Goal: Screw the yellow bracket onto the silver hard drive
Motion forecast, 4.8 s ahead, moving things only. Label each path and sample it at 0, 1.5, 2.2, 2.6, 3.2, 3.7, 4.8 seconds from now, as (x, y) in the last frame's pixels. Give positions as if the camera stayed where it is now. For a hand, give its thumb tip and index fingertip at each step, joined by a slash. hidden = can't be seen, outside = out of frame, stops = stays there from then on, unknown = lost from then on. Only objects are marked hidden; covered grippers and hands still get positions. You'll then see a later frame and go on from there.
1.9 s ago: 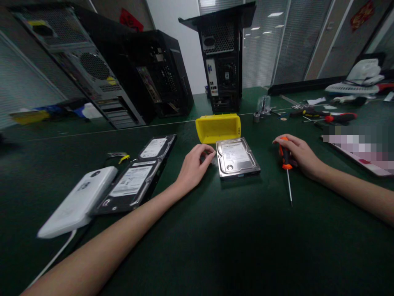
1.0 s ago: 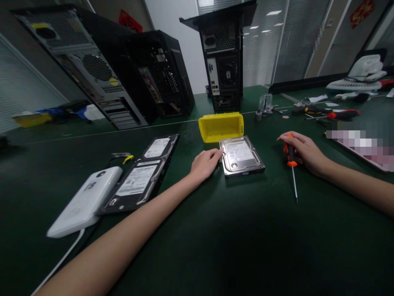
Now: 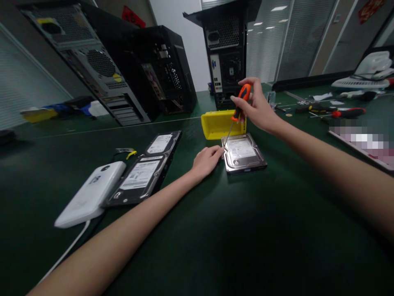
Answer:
orange and black screwdriver: (236, 115) (227, 116) (225, 118) (226, 118) (226, 118) (226, 119) (222, 120)
left hand: (223, 148)/(221, 160) (223, 148)/(221, 160) (224, 149)/(221, 159) (223, 149)/(222, 154) (223, 148)/(224, 151) stops
right hand: (231, 100)/(239, 87) (218, 105)/(219, 92) (217, 109)/(215, 93) (218, 109)/(216, 93) (219, 108)/(216, 93) (219, 110)/(216, 93) (215, 116)/(211, 96)

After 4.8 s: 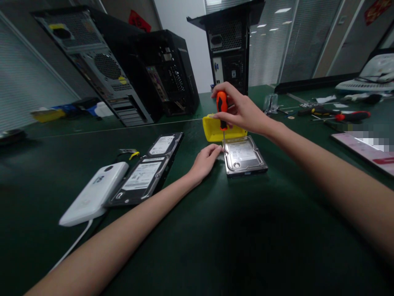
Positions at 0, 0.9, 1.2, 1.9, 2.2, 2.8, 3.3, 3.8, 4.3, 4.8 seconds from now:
right hand: (216, 120)/(212, 100) (219, 102)/(211, 100) (215, 109)/(213, 101) (220, 97)/(210, 100) (219, 99)/(212, 102) (216, 103)/(210, 101) (215, 104)/(218, 103) (215, 104)/(214, 101) (219, 96)/(216, 106) (219, 100)/(217, 108)

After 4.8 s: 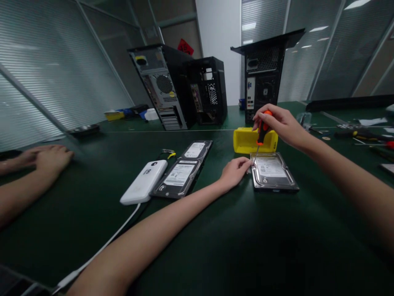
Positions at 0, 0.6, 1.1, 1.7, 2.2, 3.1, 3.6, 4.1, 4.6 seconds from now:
orange and black screwdriver: (260, 140) (258, 143) (258, 142) (258, 138) (258, 136) (257, 137) (275, 127) (315, 148) (308, 175)
right hand: (261, 115)/(256, 122) (255, 122)/(256, 127) (256, 119)/(255, 125) (254, 119)/(255, 120) (252, 122)/(254, 125) (253, 120)/(256, 124) (280, 94)/(278, 104) (295, 125)/(294, 132) (291, 159)/(288, 154)

